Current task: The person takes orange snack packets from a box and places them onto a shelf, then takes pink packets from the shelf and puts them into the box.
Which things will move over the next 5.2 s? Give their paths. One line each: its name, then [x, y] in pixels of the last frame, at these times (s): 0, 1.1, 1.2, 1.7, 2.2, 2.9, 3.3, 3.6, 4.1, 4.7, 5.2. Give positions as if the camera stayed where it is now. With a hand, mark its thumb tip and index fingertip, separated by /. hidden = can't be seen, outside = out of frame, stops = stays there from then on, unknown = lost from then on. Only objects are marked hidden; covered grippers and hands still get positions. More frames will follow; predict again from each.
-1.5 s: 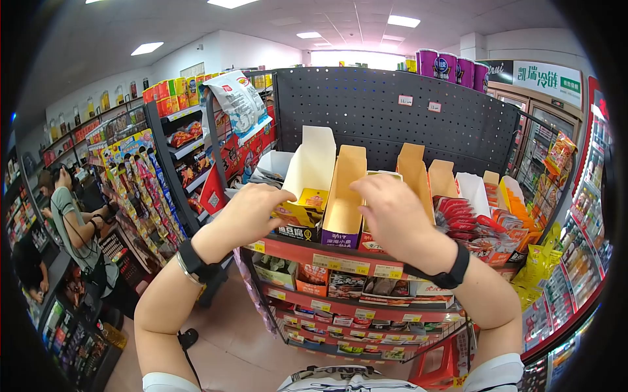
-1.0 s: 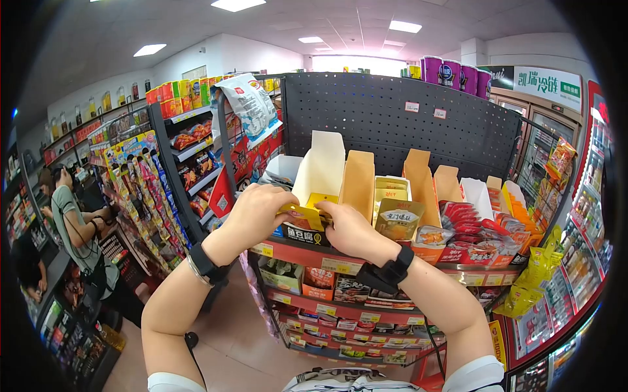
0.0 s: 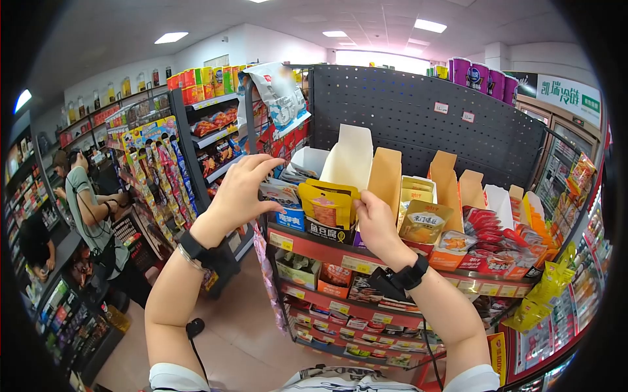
left hand: [277, 206]/[282, 161] [310, 222]/[329, 178] [319, 227]/[338, 185] [321, 219]/[325, 182] [345, 357]/[346, 339] outside outside/[419, 390] [434, 382]/[434, 369] [498, 318]/[503, 302] [493, 306]/[494, 297] [494, 293]/[490, 290]
right hand: [355, 201]/[355, 207] [354, 220]/[350, 202] [354, 226]/[351, 203] [377, 286]/[386, 252] [455, 383]/[467, 369] outside outside [513, 376]/[522, 364] [504, 332]/[508, 316] [506, 316]/[510, 296] [506, 312]/[505, 307]

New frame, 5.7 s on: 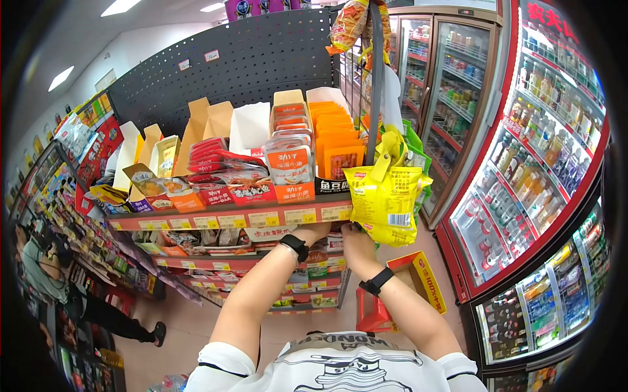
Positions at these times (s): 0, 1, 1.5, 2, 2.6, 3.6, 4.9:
pink snack packet: hidden [293, 246] [261, 262] [301, 286] [393, 294] [399, 277] hidden
pink snack packet: hidden hidden [351, 231] [366, 298] [434, 315] [404, 287] hidden
left hand: [331, 213]/[332, 210] [272, 256]/[273, 247] [249, 271]/[251, 264] [282, 285]/[285, 285] [389, 284]/[384, 289] [397, 284]/[396, 287] [313, 283]/[316, 277]
right hand: [349, 237]/[347, 232] [347, 237]/[346, 233] [348, 249]/[345, 239] [379, 311]/[380, 303] [446, 319]/[443, 322] [403, 294]/[400, 291] [363, 303]/[352, 293]

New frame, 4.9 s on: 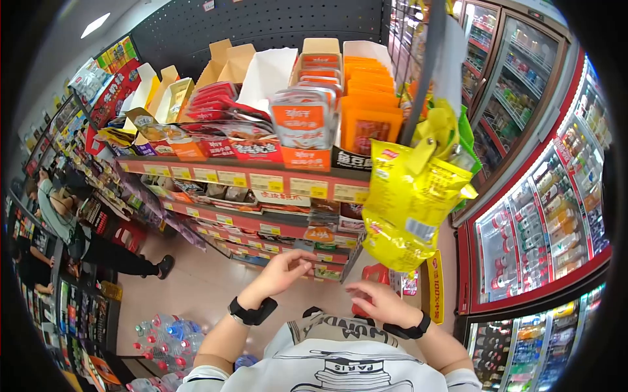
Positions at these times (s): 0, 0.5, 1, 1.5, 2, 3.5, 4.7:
pink snack packet: hidden hidden hidden hidden hidden [298, 201] [421, 276]
pink snack packet: hidden hidden hidden hidden hidden [339, 253] [427, 290]
left hand: [309, 266]/[315, 259] [300, 216]/[310, 206] [315, 201]/[328, 192] [342, 183]/[346, 169] [342, 172]/[344, 160] [301, 203]/[303, 194] [412, 271]/[408, 272]
right hand: [357, 302]/[349, 288] [333, 225]/[332, 192] [351, 210]/[354, 197] [353, 225]/[356, 201] [350, 232]/[356, 208] [348, 286]/[351, 282] [428, 298]/[425, 298]

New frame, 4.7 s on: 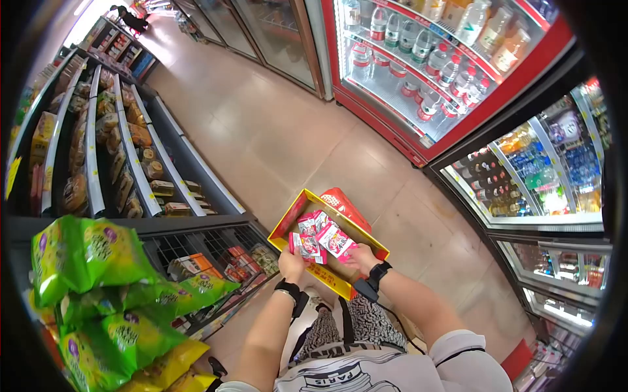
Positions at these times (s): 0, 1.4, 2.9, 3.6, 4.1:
pink snack packet: [307, 248] [287, 262] hidden hidden hidden
pink snack packet: [336, 241] [303, 251] hidden hidden hidden
left hand: [297, 246]/[296, 249] [255, 331]/[253, 323] [133, 341]/[121, 331] [135, 323]/[127, 311] [137, 317]/[134, 306]
right hand: [345, 248]/[343, 249] [327, 277]/[325, 274] [141, 331]/[133, 317] [165, 358]/[158, 353] [162, 349]/[154, 341]

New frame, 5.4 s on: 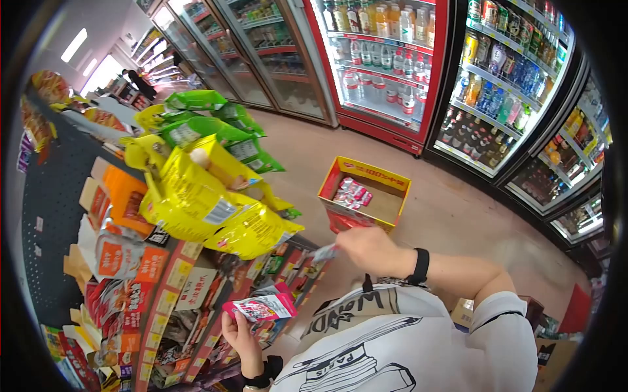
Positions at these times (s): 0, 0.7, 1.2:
pink snack packet: [261, 308] [348, 204] [343, 193]
pink snack packet: [324, 253] [377, 188] [360, 193]
left hand: [236, 313]/[238, 306] [332, 199]/[335, 205] [341, 200]/[339, 198]
right hand: [346, 251]/[345, 247] [386, 184]/[382, 186] [365, 197]/[361, 196]

